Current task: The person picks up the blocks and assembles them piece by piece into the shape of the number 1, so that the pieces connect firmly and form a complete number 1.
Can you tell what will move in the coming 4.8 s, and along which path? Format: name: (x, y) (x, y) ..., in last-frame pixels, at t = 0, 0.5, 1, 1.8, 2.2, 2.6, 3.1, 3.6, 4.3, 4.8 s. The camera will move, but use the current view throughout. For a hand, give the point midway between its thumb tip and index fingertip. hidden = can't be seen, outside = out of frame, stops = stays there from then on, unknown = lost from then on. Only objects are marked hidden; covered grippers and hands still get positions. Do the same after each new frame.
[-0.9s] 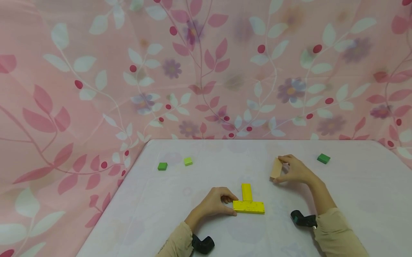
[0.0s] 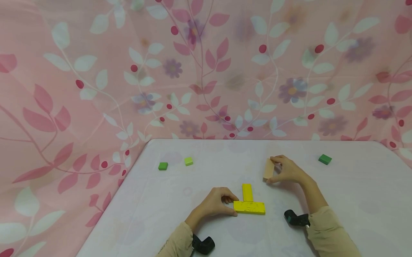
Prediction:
plain wooden rectangular block: (268, 170) (265, 170) (262, 170) (260, 168) (259, 167) (258, 167) (255, 166) (252, 166) (250, 167) (249, 169)
right hand: (268, 170) (264, 170) (262, 170) (259, 169) (259, 168) (258, 168) (255, 167) (252, 166) (247, 167) (245, 171)

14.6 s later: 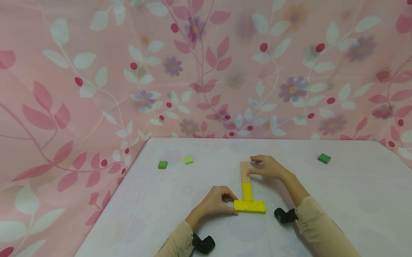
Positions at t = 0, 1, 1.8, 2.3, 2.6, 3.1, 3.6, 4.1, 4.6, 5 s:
dark green square block: (324, 158) (324, 158) (324, 158) (324, 158) (324, 158) (325, 158) (318, 157) (306, 155) (293, 155) (283, 156)
right hand: (248, 166) (282, 166) (304, 167) (318, 163) (324, 159) (325, 159) (319, 158) (306, 155) (292, 155) (282, 156)

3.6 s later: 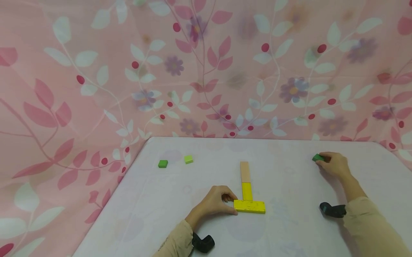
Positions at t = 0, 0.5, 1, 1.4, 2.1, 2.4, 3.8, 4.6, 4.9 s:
dark green square block: (319, 158) (307, 155) (293, 155) (283, 156) (272, 156) (268, 156) (255, 157) (250, 158) (250, 158)
right hand: (319, 158) (306, 156) (293, 155) (283, 156) (272, 157) (268, 156) (253, 157) (249, 159) (248, 160)

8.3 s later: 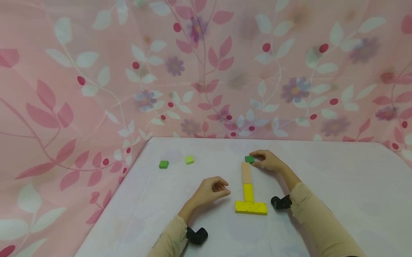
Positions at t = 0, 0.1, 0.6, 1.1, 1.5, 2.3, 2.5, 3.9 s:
left hand: (228, 191) (222, 187) (202, 172) (190, 164) (188, 160) (187, 162) (187, 162) (193, 163)

